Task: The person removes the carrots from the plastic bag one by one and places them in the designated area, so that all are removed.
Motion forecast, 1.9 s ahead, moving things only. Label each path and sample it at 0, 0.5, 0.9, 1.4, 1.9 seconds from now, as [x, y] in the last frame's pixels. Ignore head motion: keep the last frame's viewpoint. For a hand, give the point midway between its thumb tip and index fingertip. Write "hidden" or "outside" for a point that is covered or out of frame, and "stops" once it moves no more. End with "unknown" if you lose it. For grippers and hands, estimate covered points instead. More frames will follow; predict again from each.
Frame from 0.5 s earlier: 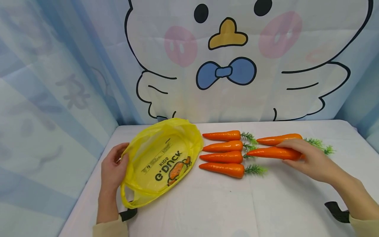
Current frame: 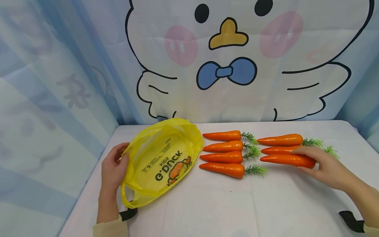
orange carrot with green leaves: [291, 160] [294, 166] stops
right hand: [295, 161] [296, 167] [297, 168] [301, 166] [300, 165]

